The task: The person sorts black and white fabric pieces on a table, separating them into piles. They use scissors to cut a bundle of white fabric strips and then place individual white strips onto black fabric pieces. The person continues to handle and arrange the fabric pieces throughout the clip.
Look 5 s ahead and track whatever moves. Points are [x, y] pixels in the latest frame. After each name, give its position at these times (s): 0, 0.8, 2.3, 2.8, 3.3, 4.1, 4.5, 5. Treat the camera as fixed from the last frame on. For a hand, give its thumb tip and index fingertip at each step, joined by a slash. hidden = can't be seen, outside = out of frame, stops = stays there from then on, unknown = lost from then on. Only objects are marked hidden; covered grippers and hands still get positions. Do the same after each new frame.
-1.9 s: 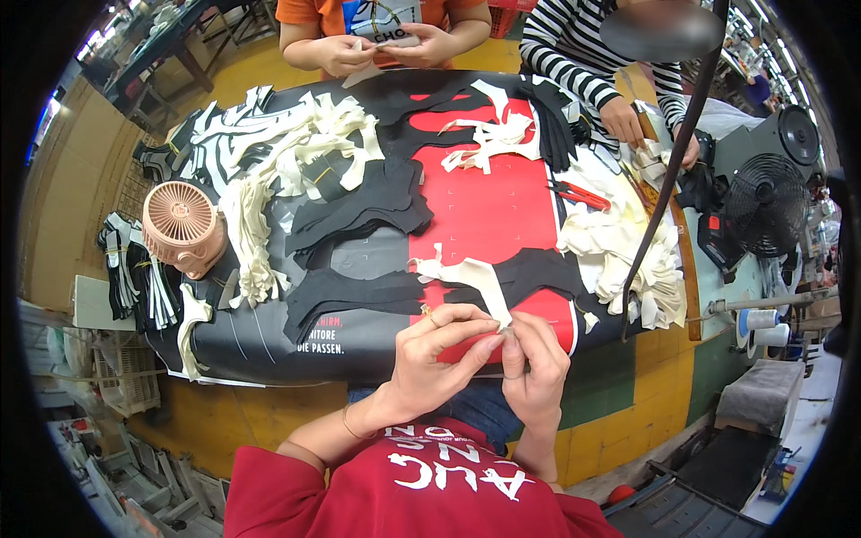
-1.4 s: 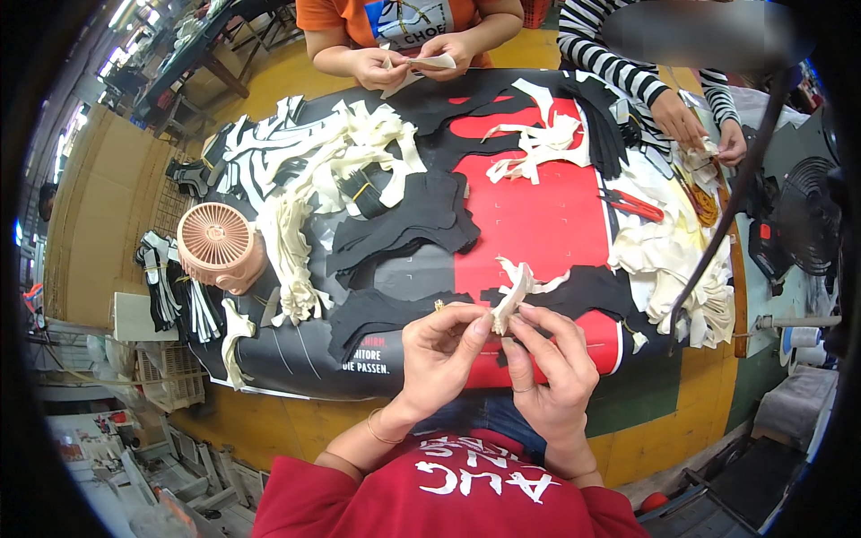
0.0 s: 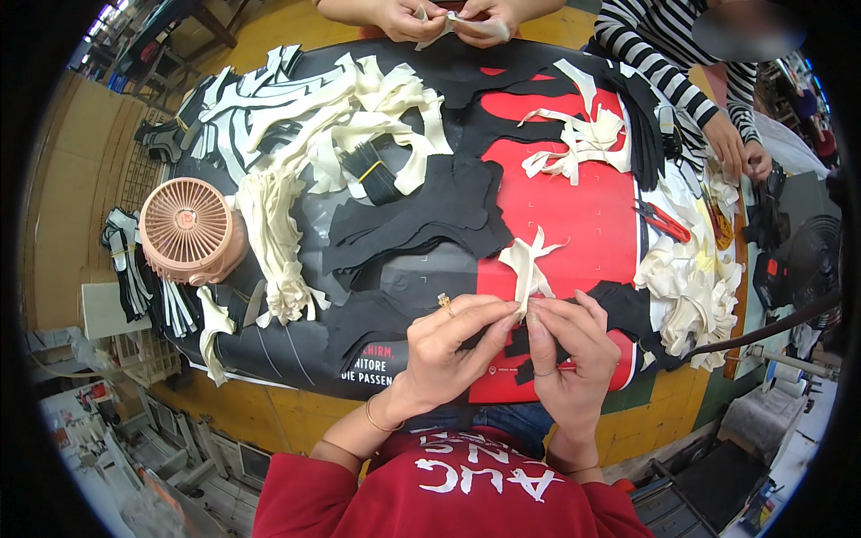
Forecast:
cream Y-shaped fabric strip stack: [526, 269] [522, 268] [569, 177] stops
white Y-shaped fabric strip: hidden hidden [633, 418] [635, 402] [635, 397] [618, 410] [602, 368] [596, 367]
stack of black fabric pieces: [618, 303] [618, 303] [612, 305] [607, 218] [600, 216] stops
stack of black fabric pieces: [366, 313] [366, 313] [366, 313] [366, 313] [419, 308] [525, 273] [534, 263] [538, 253]
left hand: [507, 319]/[513, 299] [507, 324]/[510, 306] [578, 339]/[583, 283] [566, 237]/[576, 201] [437, 291]/[433, 248] [596, 307]/[607, 268] [515, 289]/[502, 252] [503, 283]/[505, 270]
right hand: [528, 323]/[532, 308] [532, 320]/[533, 310] [671, 424]/[654, 422] [671, 410]/[652, 408] [679, 394]/[656, 397] [644, 382]/[630, 366] [603, 363]/[608, 346] [604, 361]/[605, 355]

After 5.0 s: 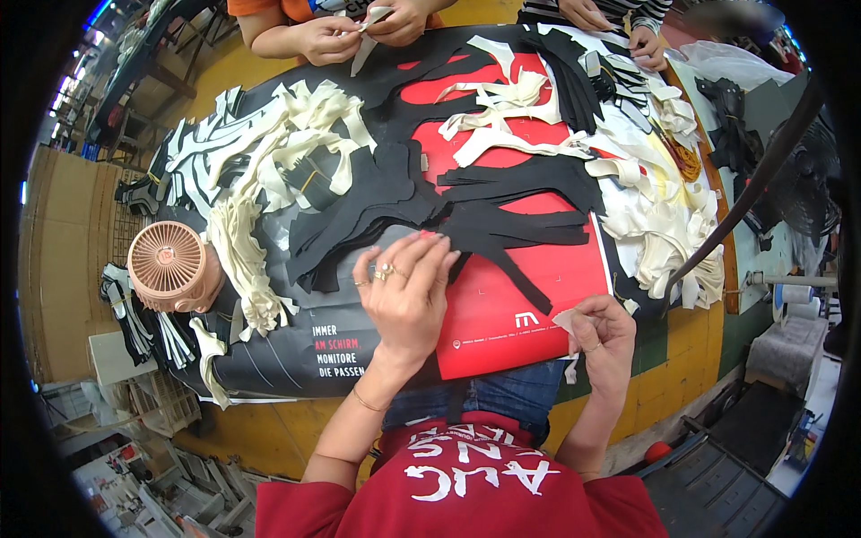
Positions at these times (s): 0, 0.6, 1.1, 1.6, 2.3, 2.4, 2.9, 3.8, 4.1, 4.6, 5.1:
white Y-shaped fabric strip: [568, 324] [544, 292] [512, 370] [507, 309] [502, 299] [501, 298] [496, 300] [495, 300] [506, 298] [501, 296] [492, 297]
black Y-shaped fabric piece: [482, 249] [508, 287] [498, 294] [498, 294] [498, 294] [498, 294] [488, 297] [485, 296] [502, 288] [503, 285] [490, 289]
left hand: [449, 256]/[445, 243] [506, 344]/[491, 298] [490, 370]/[491, 359] [471, 350]/[466, 328] [473, 355]/[469, 330] [472, 356]/[467, 327] [470, 354]/[466, 326] [474, 356]/[466, 321] [481, 353]/[470, 310] [475, 354]/[466, 314] [489, 358]/[480, 310]
right hand: [573, 316]/[576, 310] [549, 293]/[544, 262] [525, 374]/[529, 372] [503, 310]/[505, 299] [496, 299]/[497, 293] [495, 297]/[494, 290] [492, 296]/[492, 289] [494, 298]/[494, 289] [499, 297]/[503, 276] [519, 294]/[532, 270] [507, 300]/[518, 266]

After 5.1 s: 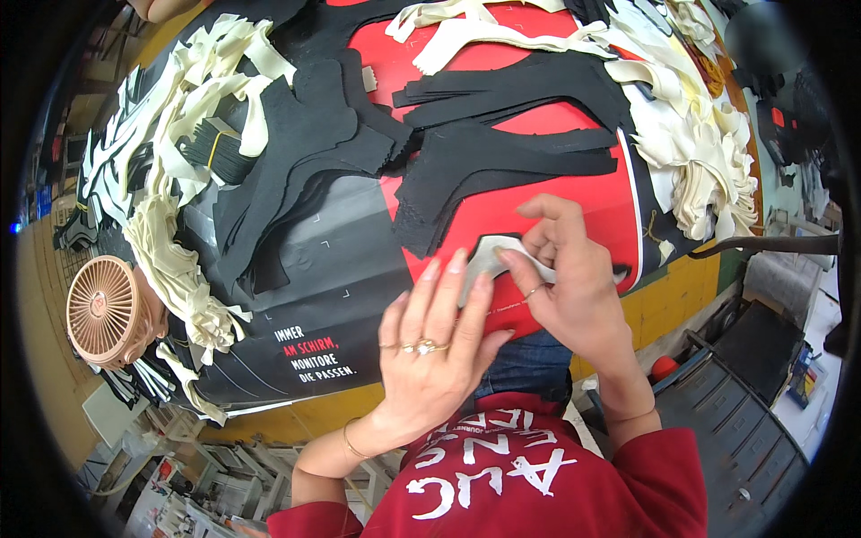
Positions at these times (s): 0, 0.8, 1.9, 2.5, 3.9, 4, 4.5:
white Y-shaped fabric strip: [495, 254] [488, 265] [439, 276] [438, 276] [443, 285] [440, 284] [403, 297]
black Y-shaped fabric piece: [490, 239] [488, 254] [492, 259] [489, 261] [445, 266] [442, 266] [403, 273]
left hand: [499, 331]/[482, 276] [504, 346]/[471, 273] [511, 344]/[479, 273] [519, 342]/[478, 270] [558, 323]/[540, 251] [558, 321]/[540, 250] [530, 331]/[507, 260]
right hand: [514, 254]/[527, 209] [533, 256]/[542, 214] [565, 247]/[583, 211] [555, 239]/[576, 203] [584, 262]/[570, 219] [587, 262]/[572, 216] [583, 376]/[587, 280]

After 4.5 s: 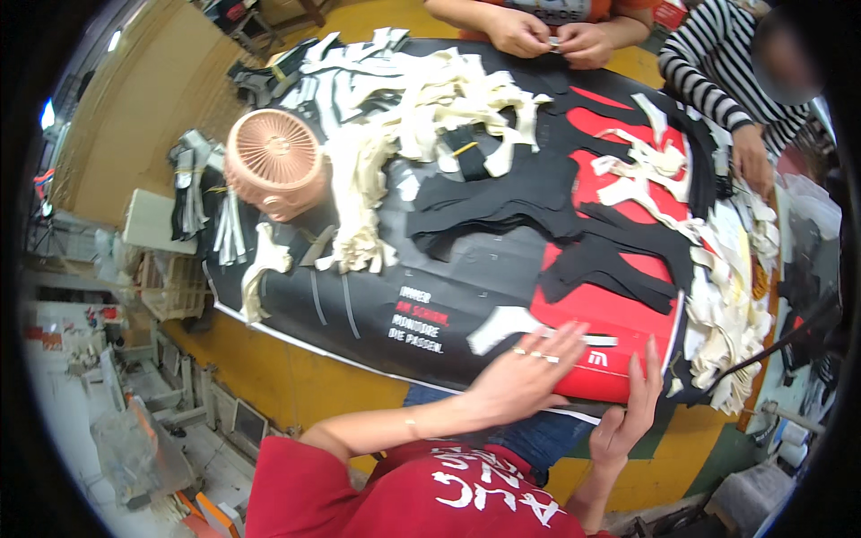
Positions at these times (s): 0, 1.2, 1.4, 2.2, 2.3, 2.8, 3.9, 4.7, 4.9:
cream Y-shaped fabric strip stack: [638, 192] [638, 192] [638, 192] [632, 190] [625, 189] [621, 189] [611, 271] [603, 305] [604, 308]
white Y-shaped fabric strip: [510, 321] [383, 284] stops
black Y-shaped fabric piece: [513, 309] [386, 273] stops
black Y-shaped fabric piece: hidden [589, 255] [594, 263] [578, 328] [577, 326] [586, 334] stops
left hand: [560, 402]/[576, 342] [571, 268]/[562, 247] [573, 260]/[568, 244] [551, 370]/[559, 334] [551, 369]/[558, 336] [568, 351]/[581, 321] [578, 295]/[589, 294] [587, 328]/[590, 320] [584, 331]/[588, 320]
right hand: [609, 414]/[630, 360] outside outside [634, 204]/[644, 190] [625, 205]/[633, 188] [627, 196]/[629, 181] [625, 277]/[635, 265] [609, 334]/[617, 321] [617, 325]/[620, 318]

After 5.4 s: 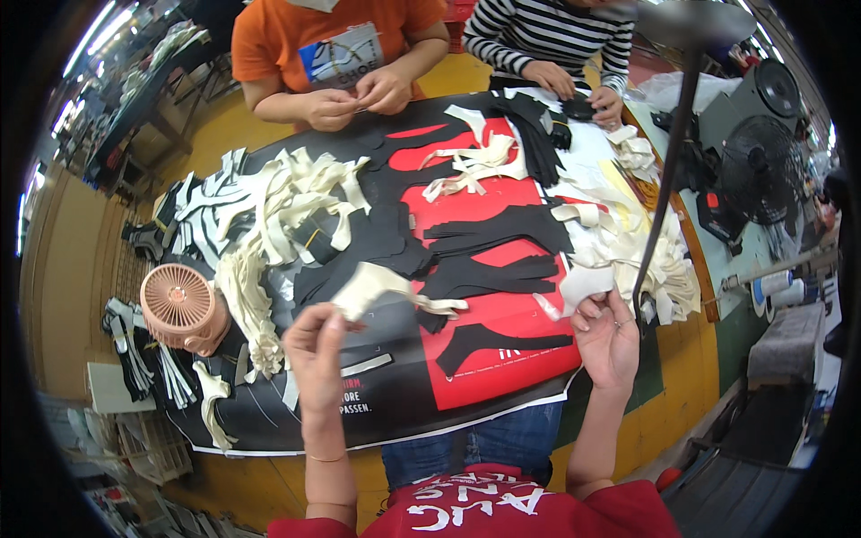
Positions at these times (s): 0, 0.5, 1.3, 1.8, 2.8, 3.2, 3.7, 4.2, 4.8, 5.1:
cream Y-shaped fabric strip stack: [379, 282] [340, 270] stops
white Y-shaped fabric strip: [584, 285] [601, 337] [517, 398] [495, 379] [474, 344] [476, 345] [478, 341] [476, 340] [484, 342] [471, 349]
left hand: [336, 315]/[348, 315] [355, 330]/[343, 310] [493, 396]/[514, 390] [465, 402]/[464, 383] [454, 399]/[452, 378] [454, 399]/[452, 376] [465, 400]/[457, 368] [462, 401]/[454, 370] [496, 410]/[480, 346] [488, 415]/[470, 352]
right hand: [617, 289]/[606, 282] [615, 350]/[605, 342] [510, 442]/[510, 416] [490, 383]/[495, 376] [467, 347]/[470, 343] [470, 349]/[473, 345] [479, 340]/[479, 317] [483, 338]/[486, 308] [506, 337]/[519, 314] [519, 354]/[529, 331]

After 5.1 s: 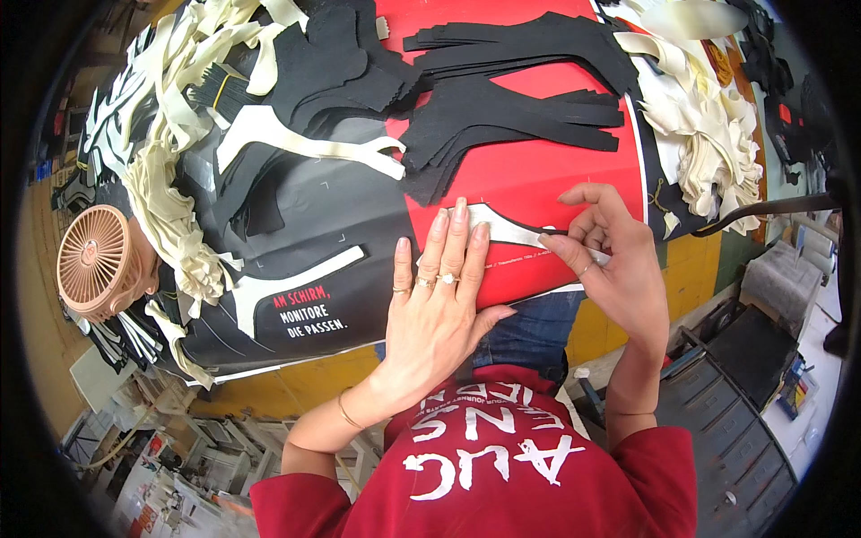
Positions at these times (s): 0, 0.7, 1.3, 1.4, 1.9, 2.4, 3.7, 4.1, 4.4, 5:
white Y-shaped fabric strip: [484, 222] [471, 220] [463, 224] [463, 223] [460, 221] [468, 220] [452, 225] [468, 230] [458, 232] [328, 319]
black Y-shaped fabric piece: [490, 208] [476, 207] [467, 208] [467, 207] [463, 206] [468, 203] [450, 209] [470, 218] [456, 217] [325, 307]
left hand: [505, 313]/[483, 228] [522, 305]/[501, 229] [550, 311]/[534, 230] [549, 309]/[533, 229] [546, 306]/[528, 228] [553, 304]/[540, 225] [463, 290]/[469, 253] [450, 304]/[430, 262] [460, 300]/[436, 258] [314, 338]/[307, 337]
right hand: [556, 238]/[573, 205] [555, 229]/[586, 200] [602, 229]/[623, 204] [602, 228]/[624, 205] [601, 234]/[618, 217] [581, 272]/[609, 217] [668, 325]/[662, 244] [433, 319]/[439, 236] [587, 224]/[631, 173] [400, 293]/[377, 236]

